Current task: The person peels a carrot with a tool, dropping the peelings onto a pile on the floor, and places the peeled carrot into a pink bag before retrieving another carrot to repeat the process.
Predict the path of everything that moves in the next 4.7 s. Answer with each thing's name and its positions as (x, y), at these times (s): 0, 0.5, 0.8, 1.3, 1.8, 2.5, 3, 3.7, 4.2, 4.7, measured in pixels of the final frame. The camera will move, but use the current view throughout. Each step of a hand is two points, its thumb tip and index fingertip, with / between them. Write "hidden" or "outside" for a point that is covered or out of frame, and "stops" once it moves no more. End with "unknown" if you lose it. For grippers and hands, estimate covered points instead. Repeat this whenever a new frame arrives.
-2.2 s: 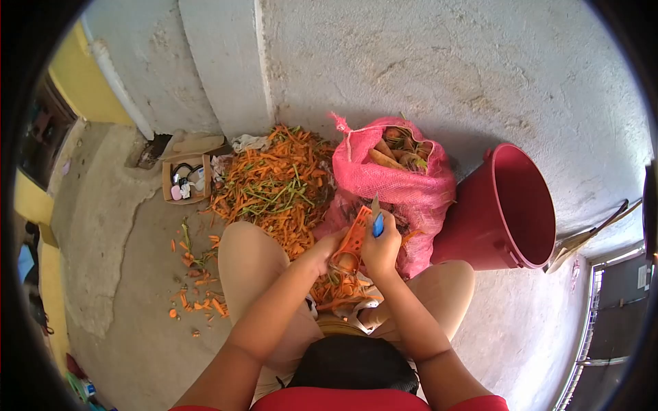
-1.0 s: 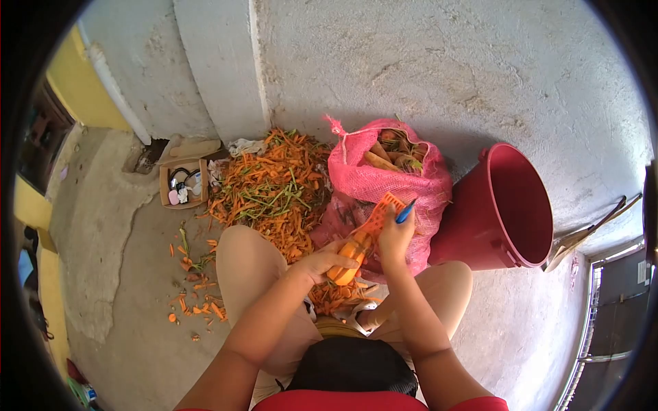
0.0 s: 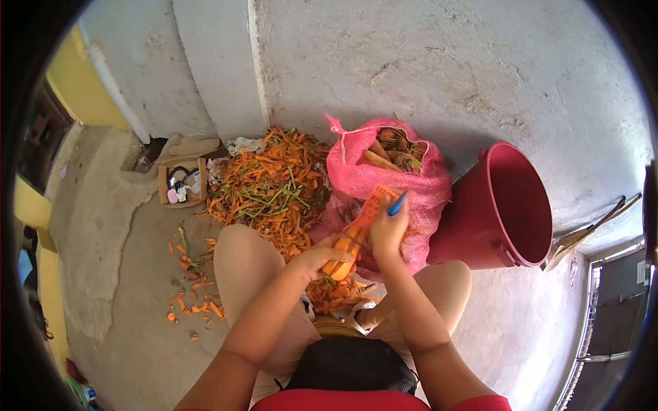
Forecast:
thick split carrot: (343, 256) (343, 252) (345, 252) (345, 257) (335, 245) (340, 258) (334, 234) (338, 233) (350, 239) (347, 239)
orange plastic peeler: (371, 211) (408, 201) (384, 202) (408, 214) (376, 236) (398, 206) (357, 261) (353, 271) (364, 261) (371, 266)
blue-handled knife: (398, 203) (430, 197) (412, 195) (432, 208) (396, 223) (420, 198) (360, 238) (357, 245) (381, 224) (370, 224)
left hand: (352, 258)/(359, 243) (349, 266)/(359, 246) (353, 262)/(359, 246) (349, 274)/(362, 251) (349, 249)/(347, 234) (347, 266)/(354, 248) (334, 248)/(329, 228) (352, 242)/(346, 220) (346, 238)/(350, 232) (353, 261)/(347, 222)
right hand: (387, 196)/(387, 196) (417, 192)/(419, 198) (390, 190)/(392, 194) (419, 204)/(421, 212) (387, 219)/(390, 218) (411, 197)/(412, 205) (357, 248)/(361, 250) (350, 257)/(348, 260) (366, 236)/(360, 237) (371, 235)/(373, 233)

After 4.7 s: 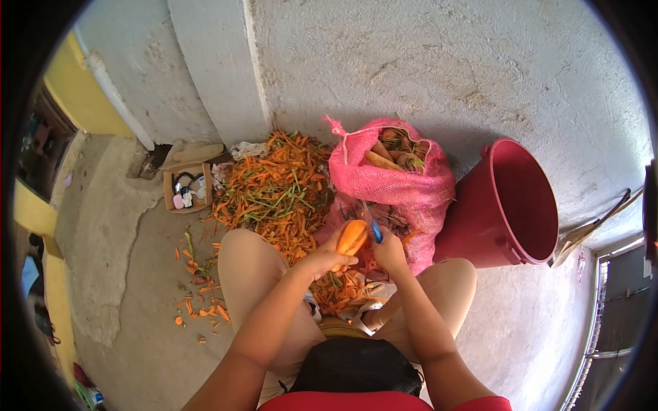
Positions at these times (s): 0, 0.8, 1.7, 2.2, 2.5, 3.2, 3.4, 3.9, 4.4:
thick split carrot: (350, 240) (343, 227) (354, 223) (356, 227) (357, 224) (357, 233) (354, 227) (345, 225) (350, 223)
orange plastic peeler: (375, 267) (379, 273) hidden hidden hidden (397, 246) (387, 250) (373, 273) hidden
blue-handled knife: (373, 225) (359, 251) (366, 246) (365, 239) (366, 240) (405, 221) (395, 225) (360, 245) (363, 244)
left hand: (356, 262)/(350, 224) (344, 256)/(336, 210) (356, 257)/(345, 208) (357, 256)/(350, 216) (363, 241)/(359, 221) (352, 234)/(352, 223) (357, 242)/(357, 226) (348, 249)/(341, 214) (351, 252)/(342, 213)
right hand: (374, 236)/(376, 234) (372, 261)/(380, 254) (376, 255)/(384, 246) (375, 249)/(383, 240) (380, 250)/(386, 244) (404, 231)/(406, 234) (391, 234)/(396, 233) (372, 258)/(380, 252) (375, 257)/(382, 252)

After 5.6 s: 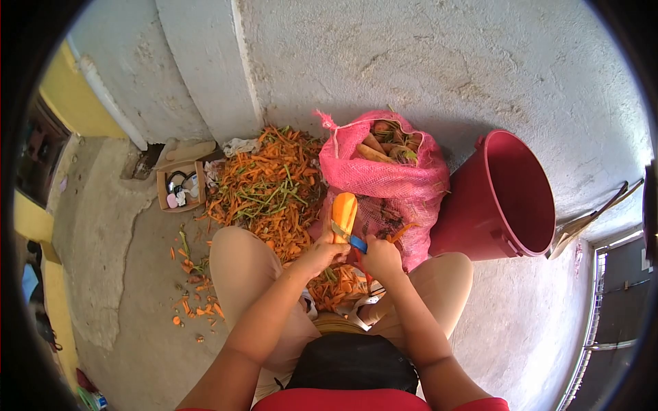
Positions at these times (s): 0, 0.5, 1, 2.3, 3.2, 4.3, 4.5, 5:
thick split carrot: (342, 218) (342, 214) (344, 211) (328, 223) (336, 230) stops
left hand: (347, 246)/(333, 211) (348, 241)/(337, 209) (328, 210)/(341, 202) (309, 200)/(335, 205) (322, 207)/(344, 218) (345, 238)/(344, 221) (350, 236)/(346, 220) (348, 240)/(337, 215)
right hand: (362, 249)/(371, 247) (364, 248)/(373, 240) (363, 244)/(371, 232) (358, 245)/(359, 234) (364, 246)/(369, 236) (367, 243)/(372, 236) (365, 243)/(371, 235) (359, 243)/(365, 234)

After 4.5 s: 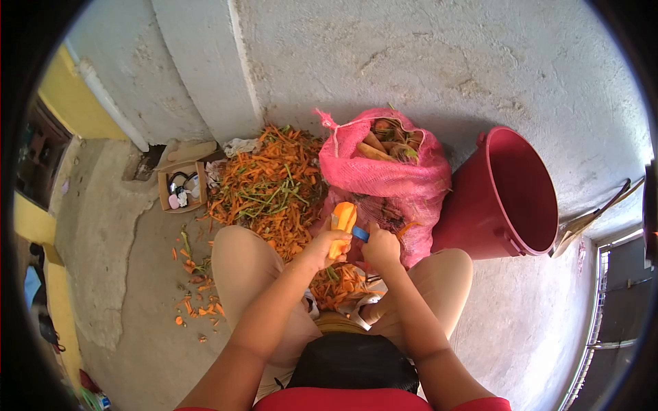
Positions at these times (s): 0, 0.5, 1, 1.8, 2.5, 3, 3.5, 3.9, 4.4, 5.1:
thick split carrot: (341, 228) (339, 228) (340, 230) (343, 247) (328, 230) (293, 203) (323, 223) (329, 229) (334, 235) (327, 240)
blue-handled knife: (357, 232) (355, 231) (356, 231) (371, 227) (366, 236) (365, 233) (350, 239) (351, 238) (357, 236) (358, 247)
left hand: (350, 236)/(346, 220) (348, 240)/(337, 215) (349, 243)/(339, 215) (350, 257)/(345, 223) (331, 241)/(328, 207) (304, 215)/(290, 194) (334, 239)/(330, 217) (339, 245)/(338, 220) (341, 253)/(343, 241) (332, 251)/(339, 247)
right hand: (365, 243)/(372, 234) (359, 243)/(365, 234) (358, 242)/(365, 237) (366, 236)/(371, 237) (368, 245)/(371, 243) (367, 244)/(370, 242) (358, 248)/(358, 239) (359, 247)/(362, 244) (363, 244)/(363, 242) (364, 253)/(367, 254)

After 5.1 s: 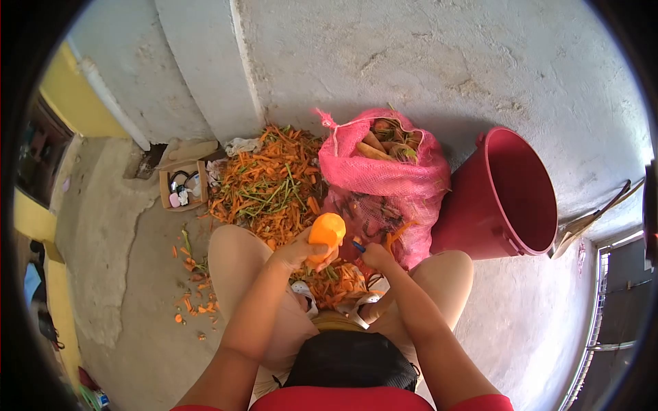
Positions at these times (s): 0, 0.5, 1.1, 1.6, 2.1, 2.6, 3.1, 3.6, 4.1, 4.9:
thick split carrot: (325, 236) (338, 238) (344, 236) (344, 239) (354, 252) (475, 191) hidden hidden hidden hidden
tapered carrot: (373, 141) (373, 141) (373, 141) (373, 141) (373, 141) (373, 141) (373, 141) (373, 141) (378, 146) (348, 178)
orange plastic peeler: (364, 267) (391, 196) (385, 198) (383, 224) (384, 255) (489, 215) (448, 221) (430, 220) (431, 216) (421, 216)
blue-handled knife: (357, 246) (423, 194) (416, 200) (414, 204) (396, 213) (492, 215) (466, 217) (447, 197) (450, 198) (437, 195)
left hand: (330, 247)/(337, 244) (349, 240)/(348, 231) (355, 238)/(350, 223) (347, 234)/(353, 230) (345, 230)/(370, 268) (335, 221)/(355, 257) (345, 220)/(352, 233) (373, 145)/(373, 144) (376, 146)/(377, 142) (343, 159)/(360, 176)
right hand: (363, 252)/(366, 253) (412, 186)/(405, 190) (405, 191)/(400, 195) (397, 207)/(390, 212) (377, 228)/(371, 231) (498, 195)/(479, 189) (465, 208)/(457, 208) (435, 203)/(432, 208) (438, 199)/(436, 205) (423, 197)/(423, 204)

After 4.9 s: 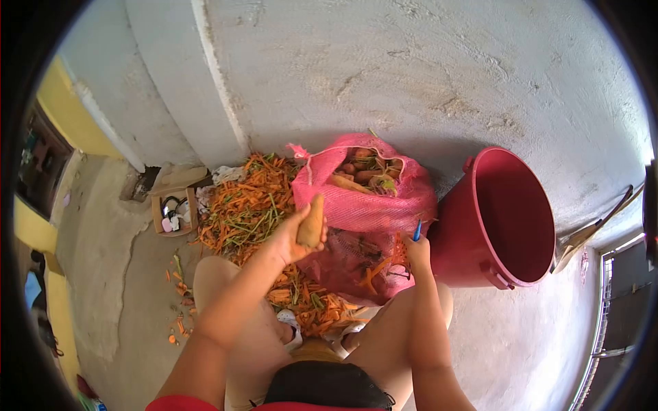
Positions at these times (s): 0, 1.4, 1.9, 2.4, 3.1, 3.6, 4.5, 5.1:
tapered carrot: (311, 223) (300, 305) (304, 318) (307, 314) (300, 314) (303, 305) (301, 315) (303, 317)
orange plastic peeler: (400, 252) (345, 258) (308, 295) (375, 249) (303, 290) (358, 254) (304, 295) (364, 249)
blue-handled knife: (418, 229) (380, 246) (331, 277) (400, 240) (324, 271) (388, 242) (333, 282) (387, 239)
left hand: (306, 202)/(323, 219) (298, 287)/(311, 301) (301, 291)/(317, 300) (303, 296)/(324, 303) (297, 289)/(311, 298) (299, 288)/(315, 300) (300, 286)/(315, 295) (301, 296)/(315, 314)
right hand: (403, 232)/(403, 239) (352, 247)/(358, 250) (315, 277)/(323, 275) (385, 236)/(389, 244) (309, 274)/(316, 273) (372, 240)/(372, 248) (313, 276)/(318, 272) (375, 236)/(380, 240)

